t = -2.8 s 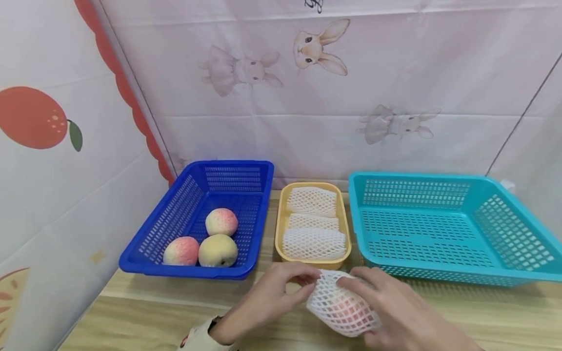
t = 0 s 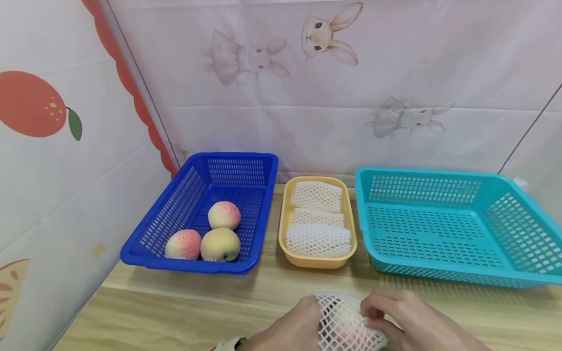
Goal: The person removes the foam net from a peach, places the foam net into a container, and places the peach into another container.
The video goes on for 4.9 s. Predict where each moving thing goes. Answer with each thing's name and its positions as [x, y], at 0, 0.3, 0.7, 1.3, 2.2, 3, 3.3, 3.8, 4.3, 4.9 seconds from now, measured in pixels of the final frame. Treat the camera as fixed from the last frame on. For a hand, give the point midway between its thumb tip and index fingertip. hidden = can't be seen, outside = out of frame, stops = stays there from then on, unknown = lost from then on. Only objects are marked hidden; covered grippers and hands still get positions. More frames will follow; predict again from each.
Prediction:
pink and yellow peach: [348, 327] [346, 325] [345, 323] [341, 322] [337, 319] [333, 314] [332, 311] [328, 308] [323, 302] [321, 299]
white foam net: [348, 324] [347, 322] [346, 321] [346, 320] [344, 319] [339, 316] [340, 313] [344, 310] [346, 307] [347, 305]
left hand: [341, 345] [343, 337] [339, 333] [326, 325] [324, 321] [321, 318] [317, 314] [316, 308] [315, 300] [314, 299]
right hand: [360, 320] [361, 320] [366, 321] [371, 320] [350, 306] [357, 330] [361, 326] [367, 318] [371, 313] [370, 312]

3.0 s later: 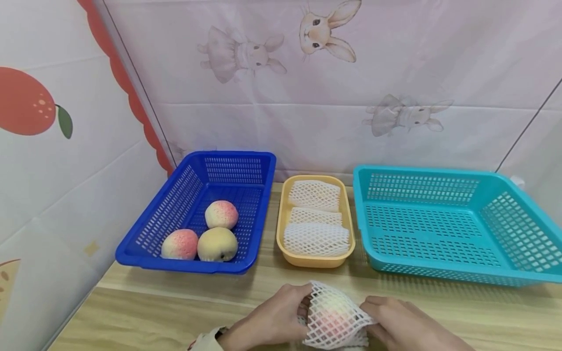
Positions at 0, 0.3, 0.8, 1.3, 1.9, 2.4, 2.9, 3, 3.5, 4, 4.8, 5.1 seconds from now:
pink and yellow peach: [331, 314] [329, 311] [326, 307] [321, 302] [319, 299] [314, 293] [296, 276] [293, 274] [274, 254] [254, 232] [242, 212] [237, 215]
white foam net: [337, 316] [338, 313] [342, 309] [344, 306] [345, 305] [344, 299] [341, 285] [340, 283] [334, 257] [330, 228] [318, 203] [316, 203]
left hand: [319, 318] [314, 314] [314, 308] [313, 299] [311, 299] [307, 294] [290, 274] [287, 272] [266, 253] [247, 235] [236, 214] [233, 217]
right hand: [355, 330] [359, 326] [365, 318] [369, 313] [368, 312] [364, 302] [367, 291] [368, 290] [363, 268] [359, 235] [343, 205] [334, 199]

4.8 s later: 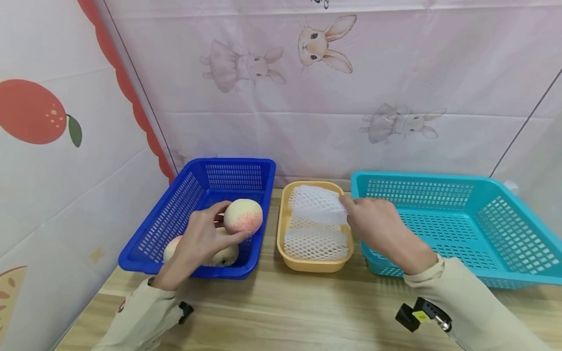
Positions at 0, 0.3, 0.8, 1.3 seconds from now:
right hand: [342, 210] [334, 204] [321, 203] unknown

